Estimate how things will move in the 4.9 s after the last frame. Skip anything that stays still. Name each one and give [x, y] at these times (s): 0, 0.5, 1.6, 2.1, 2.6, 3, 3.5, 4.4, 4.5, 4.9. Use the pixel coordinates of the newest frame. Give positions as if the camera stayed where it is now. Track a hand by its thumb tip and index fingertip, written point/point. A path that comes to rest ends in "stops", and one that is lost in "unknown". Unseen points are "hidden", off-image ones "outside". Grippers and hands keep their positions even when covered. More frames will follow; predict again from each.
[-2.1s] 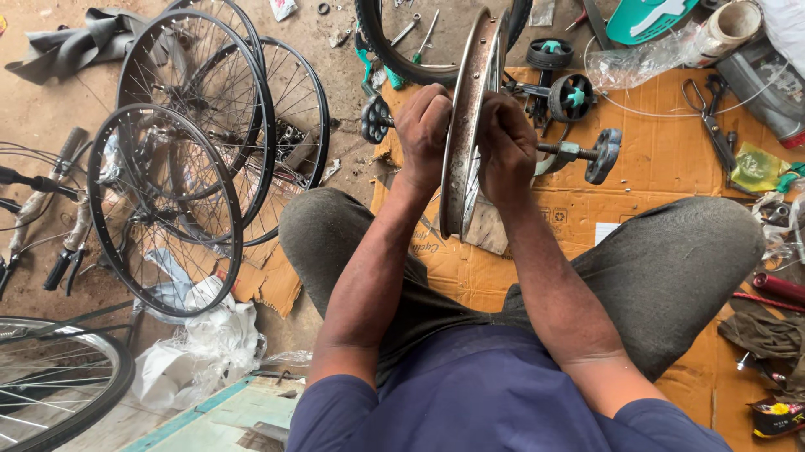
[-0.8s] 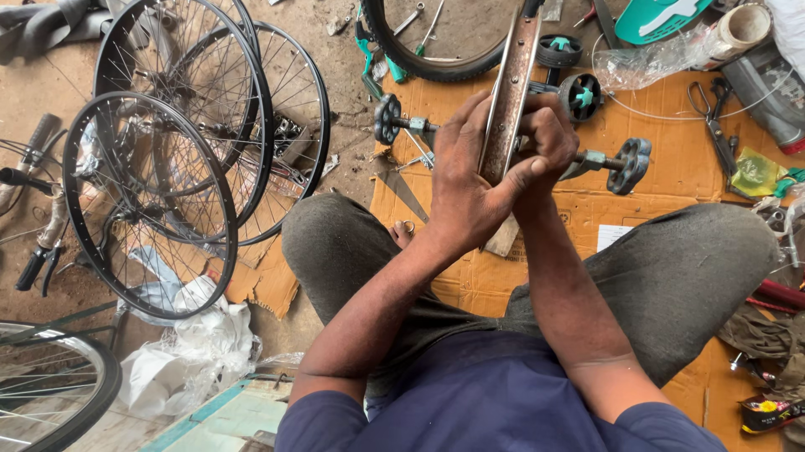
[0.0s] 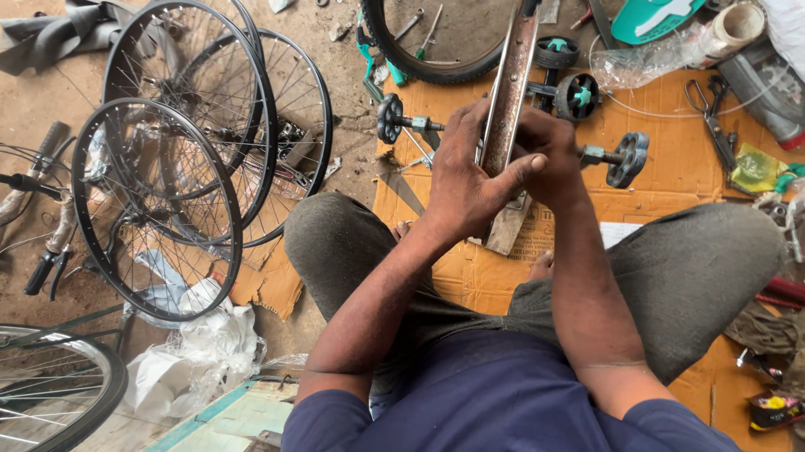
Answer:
left hand: [539, 165]/[498, 99] [530, 178]/[506, 117] [523, 157]/[481, 91] [523, 155]/[484, 89] [523, 158]/[487, 90] [526, 155]/[480, 90] [530, 157]/[460, 77] [525, 146]/[492, 90] [520, 148]/[485, 92] [512, 150]/[479, 85]
right hand: [497, 140]/[498, 126] [534, 103]/[529, 93] [519, 122]/[515, 108] [519, 120]/[516, 108] [512, 122]/[512, 110] [519, 113]/[514, 101] [513, 98]/[510, 83] [528, 88]/[522, 91] [521, 112]/[520, 94] [506, 109]/[497, 103]

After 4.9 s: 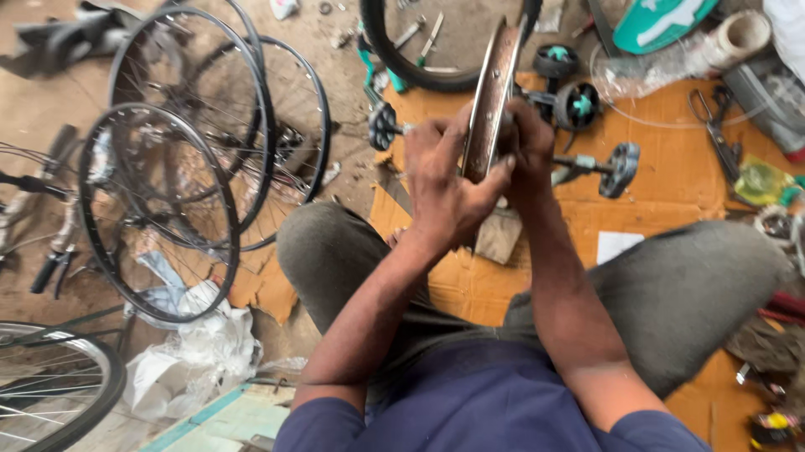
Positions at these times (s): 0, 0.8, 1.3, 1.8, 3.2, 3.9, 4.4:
small rusty metal spoked wheel rim: [488, 126] [489, 116] [494, 126] [492, 130] [497, 125] [500, 107] [501, 109]
left hand: [507, 162]/[475, 98] [519, 160]/[476, 88] [525, 164]/[491, 93] [521, 164]/[487, 97] [517, 172]/[483, 104] [520, 162]/[481, 105] [523, 164]/[481, 109]
right hand: [503, 121]/[495, 114] [511, 132]/[507, 113] [514, 139]/[516, 122] [511, 142]/[513, 131] [518, 126]/[523, 114] [520, 113]/[519, 105] [515, 120]/[517, 114]

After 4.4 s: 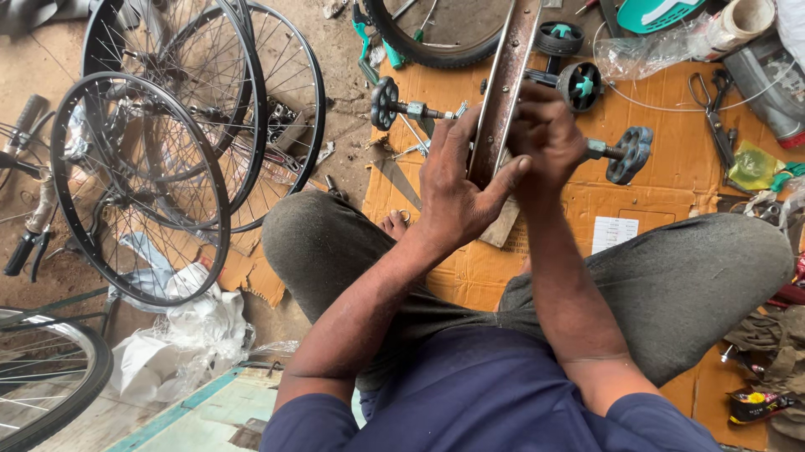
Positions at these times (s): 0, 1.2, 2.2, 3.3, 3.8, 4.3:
small rusty metal spoked wheel rim: [502, 103] [497, 122] [493, 121] [486, 137] [488, 142] [481, 140]
left hand: [526, 165]/[482, 104] [529, 160]/[476, 89] [524, 157]/[477, 99] [513, 151]/[467, 100] [525, 157]/[479, 93] [506, 153]/[461, 86]
right hand: [517, 114]/[519, 108] [517, 151]/[500, 113] [506, 143]/[501, 114] [504, 119]/[496, 107] [505, 148]/[487, 113] [493, 138]/[476, 119]

